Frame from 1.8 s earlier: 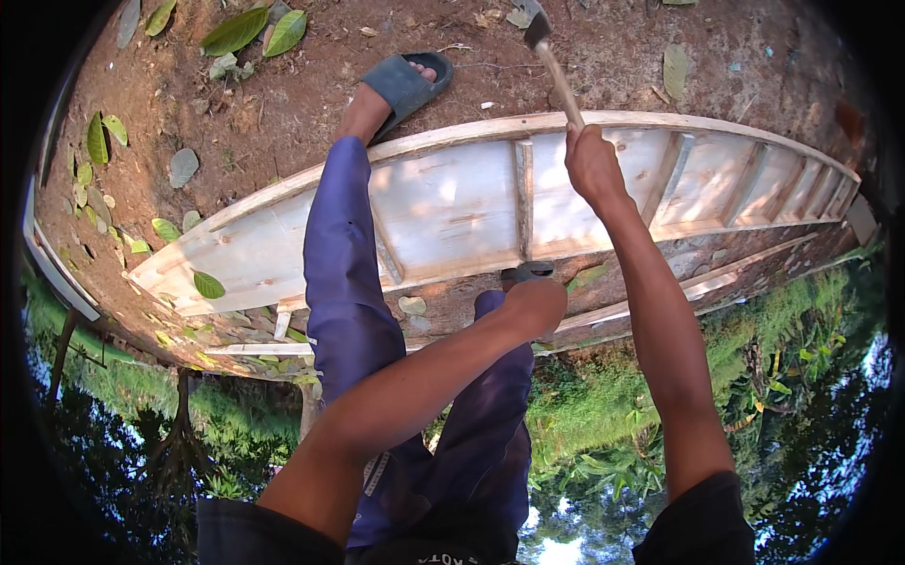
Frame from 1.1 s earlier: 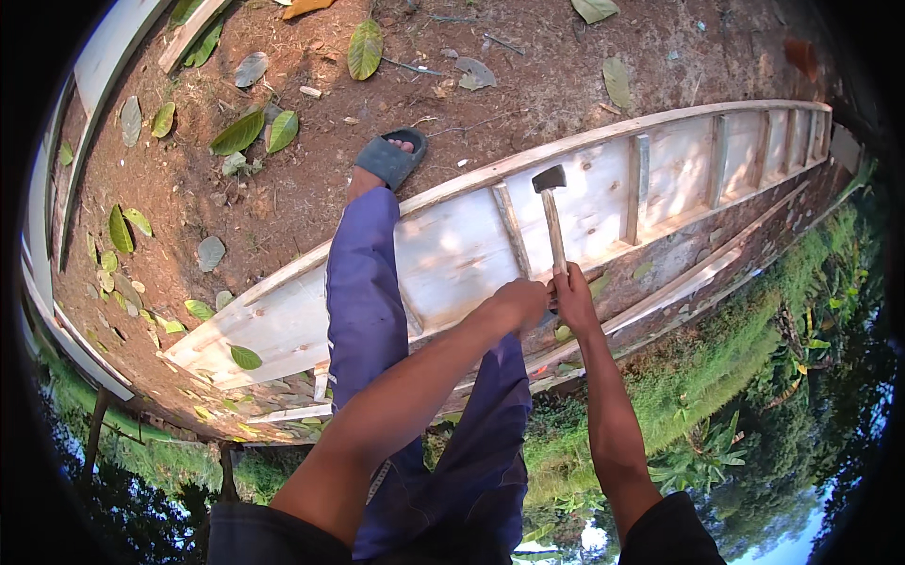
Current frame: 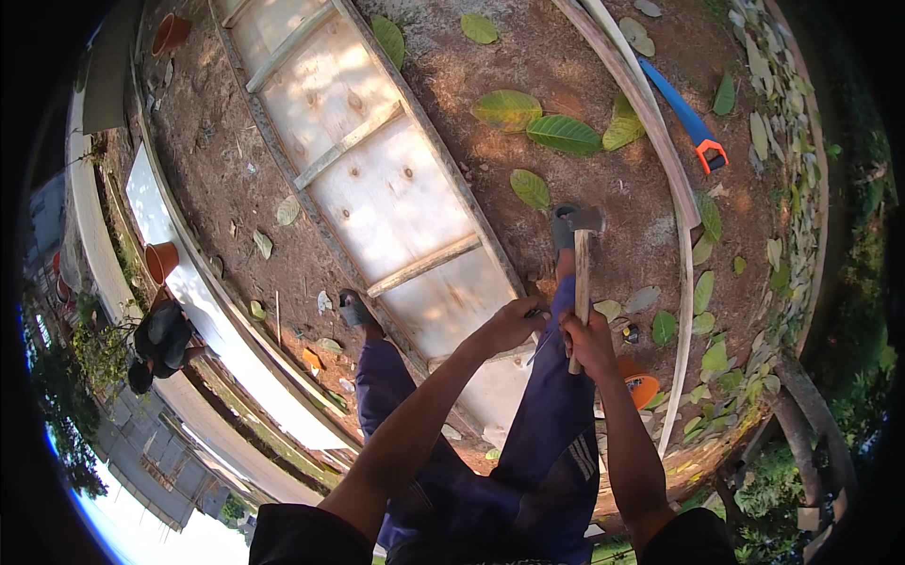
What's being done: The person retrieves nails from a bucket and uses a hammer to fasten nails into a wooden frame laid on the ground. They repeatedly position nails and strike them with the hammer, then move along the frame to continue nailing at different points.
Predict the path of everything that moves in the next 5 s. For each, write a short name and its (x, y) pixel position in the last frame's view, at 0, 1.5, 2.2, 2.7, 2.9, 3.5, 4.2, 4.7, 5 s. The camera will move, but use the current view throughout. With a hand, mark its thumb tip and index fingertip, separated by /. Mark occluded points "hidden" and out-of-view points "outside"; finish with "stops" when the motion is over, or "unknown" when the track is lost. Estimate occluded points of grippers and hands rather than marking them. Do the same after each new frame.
hammer with wooden handle: (581, 275) (551, 224) (538, 238) (540, 238) (614, 215) (615, 223) (580, 222) (625, 212) (534, 246)
left hand: (547, 315)/(547, 313) (499, 228)/(492, 226) (504, 231)/(501, 225) (501, 228)/(500, 224) (500, 228)/(498, 224) (467, 245)/(458, 241) (457, 251)/(448, 257) (458, 247)/(448, 254) (464, 245)/(453, 250)
right hand: (563, 318)/(562, 322) (546, 247)/(543, 265) (543, 249)/(540, 267) (535, 254)/(533, 271) (602, 226)/(584, 236) (589, 232)/(575, 242) (571, 241)/(558, 253) (613, 224)/(597, 231) (534, 258)/(528, 275)

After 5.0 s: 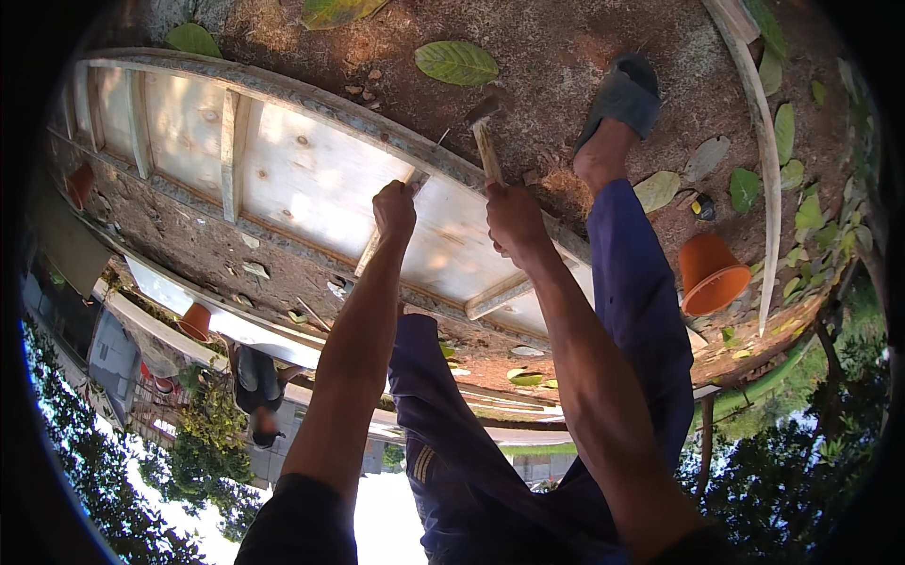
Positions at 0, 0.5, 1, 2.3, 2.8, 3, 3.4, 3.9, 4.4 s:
hammer with wooden handle: (488, 151) (478, 134) (509, 97) (467, 188) (464, 181) (621, 53) (501, 140) (523, 154) (819, 272)
left hand: (415, 176)/(406, 189) (404, 189)/(394, 197) (412, 185)/(403, 195) (461, 358)/(454, 355) (486, 380)/(485, 373) (487, 397)/(485, 394) (486, 400)/(488, 392) (454, 397)/(451, 387) (804, 342)/(788, 338)
right hand: (495, 171)/(499, 199) (484, 167)/(488, 195) (529, 145)/(524, 166) (467, 209)/(476, 229) (465, 199)/(475, 212) (566, 128)/(550, 149) (494, 190)/(491, 211) (522, 222)/(514, 227) (811, 332)/(783, 315)

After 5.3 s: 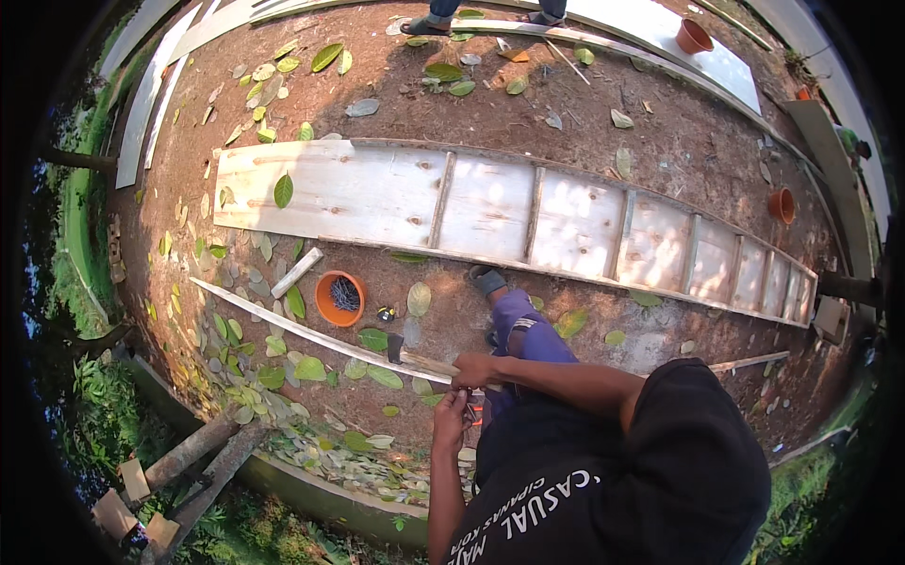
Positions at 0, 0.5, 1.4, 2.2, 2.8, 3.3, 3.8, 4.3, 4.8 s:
hammer with wooden handle: (424, 362) (549, 285) (455, 329) (479, 217) (451, 215) (434, 226) (448, 241) (443, 256) (439, 278)
short wooden cross brace: (441, 201) (441, 201) (441, 201) (439, 198) (432, 194) (423, 192) stops
handful of nails: (468, 410) (403, 355) (316, 268) hidden hidden hidden hidden hidden hidden
left hand: (462, 390)/(469, 394) (373, 366)/(371, 351) (320, 272)/(318, 271) (437, 240)/(424, 240) (423, 238)/(412, 240) (420, 238)/(408, 241) (421, 237)/(410, 240) (421, 237)/(409, 240) (394, 258)/(392, 261)
right hand: (454, 388)/(460, 387) (538, 312)/(539, 318) (449, 348)/(450, 357) (471, 227)/(467, 230) (448, 227)/(444, 231) (432, 239)/(432, 241) (444, 254)/(441, 258) (439, 269)/(438, 275) (427, 289)/(429, 295)

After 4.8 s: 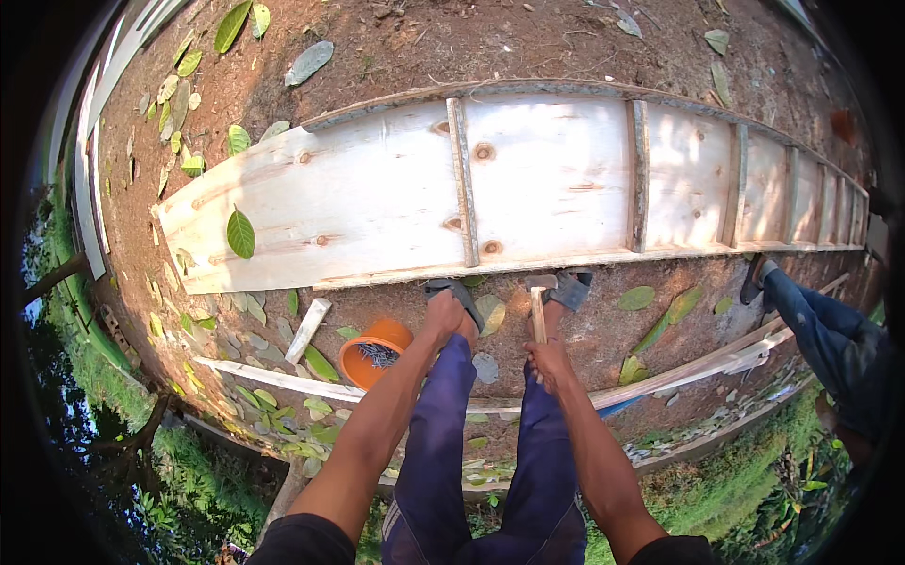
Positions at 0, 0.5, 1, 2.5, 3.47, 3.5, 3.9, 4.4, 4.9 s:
hammer with wooden handle: (539, 318) (510, 447) (622, 468) (650, 346) (503, 56) (501, 54) (485, 28) (467, 36) (467, 39)
handful of nails: hidden (468, 454) (531, 493) hidden hidden hidden hidden hidden hidden
left hand: (455, 298)/(452, 302) (466, 442)/(472, 425) (540, 484)/(556, 454) (269, 437)/(275, 437) (458, 83)/(452, 89) (458, 82)/(452, 87) (466, 88)/(463, 89) stops
right hand: (524, 341)/(530, 350) (486, 493)/(490, 484) (549, 538)/(557, 520) (641, 370)/(637, 380) (501, 71)/(499, 85) (502, 68)/(501, 84) (491, 41)/(496, 62) (485, 35)/(502, 52) (484, 41)/(503, 56)

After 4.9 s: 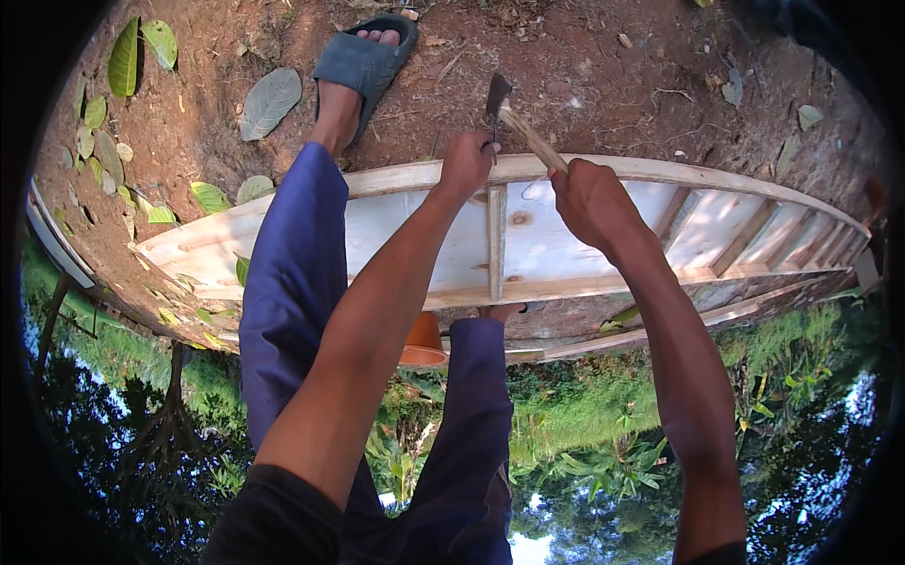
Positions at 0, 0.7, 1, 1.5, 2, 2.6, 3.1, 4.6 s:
hammer with wooden handle: (526, 131) (567, 47) (527, 76) (558, 66) (599, 30) (641, 45) (515, 104) (547, 142)
left hand: (499, 144)/(493, 142) (501, 182)/(487, 188) (502, 219)/(482, 226) (501, 220)/(489, 227) (500, 218)/(487, 224) stops
right hand: (555, 168)/(575, 192) (582, 87)/(591, 118) (548, 126)/(572, 147) (577, 108)/(593, 151) (578, 25)/(593, 83) (599, 76)/(593, 105) (532, 166)/(550, 186) (566, 195)/(580, 219)

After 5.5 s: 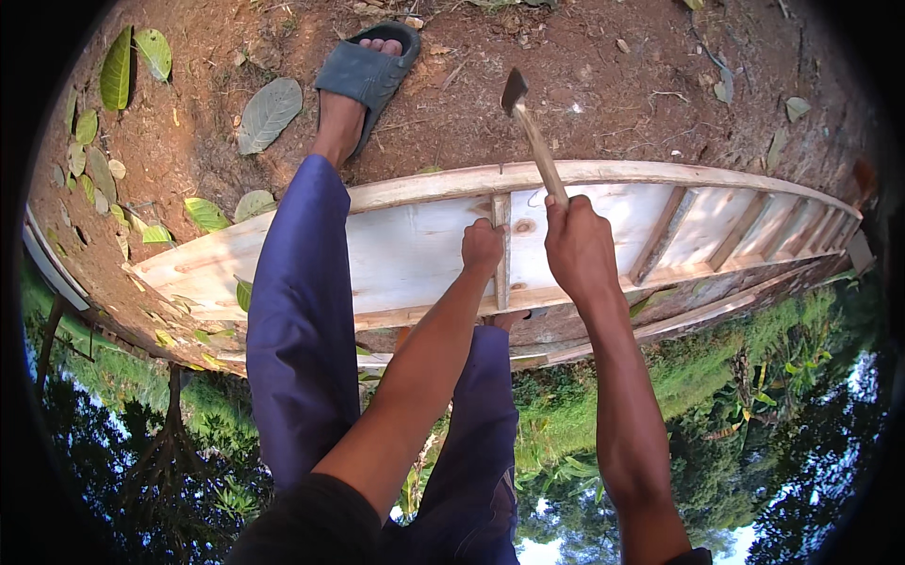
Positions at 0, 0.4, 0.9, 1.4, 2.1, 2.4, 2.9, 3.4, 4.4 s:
hammer with wooden handle: (536, 144) (506, 187) (545, 119) (595, 78) (536, 198) (521, 307) (478, 361) (497, 342) (498, 335)
handful of nails: hidden hidden hidden hidden hidden (437, 226) (470, 289) hidden hidden
left hand: (505, 226)/(488, 234) (475, 229)/(467, 232) (459, 260)/(451, 260) (460, 266)/(453, 267) (453, 264)/(446, 264) (437, 235)/(434, 229) (467, 300)/(466, 290) (501, 297)/(503, 293) (494, 291)/(495, 289)
right hand: (554, 198)/(568, 218) (529, 219)/(544, 239) (566, 183)/(578, 209) (602, 145)/(605, 174) (547, 235)/(563, 247) (511, 353)/(505, 362) (469, 373)/(459, 372) (484, 352)/(477, 352) (489, 342)/(478, 350)

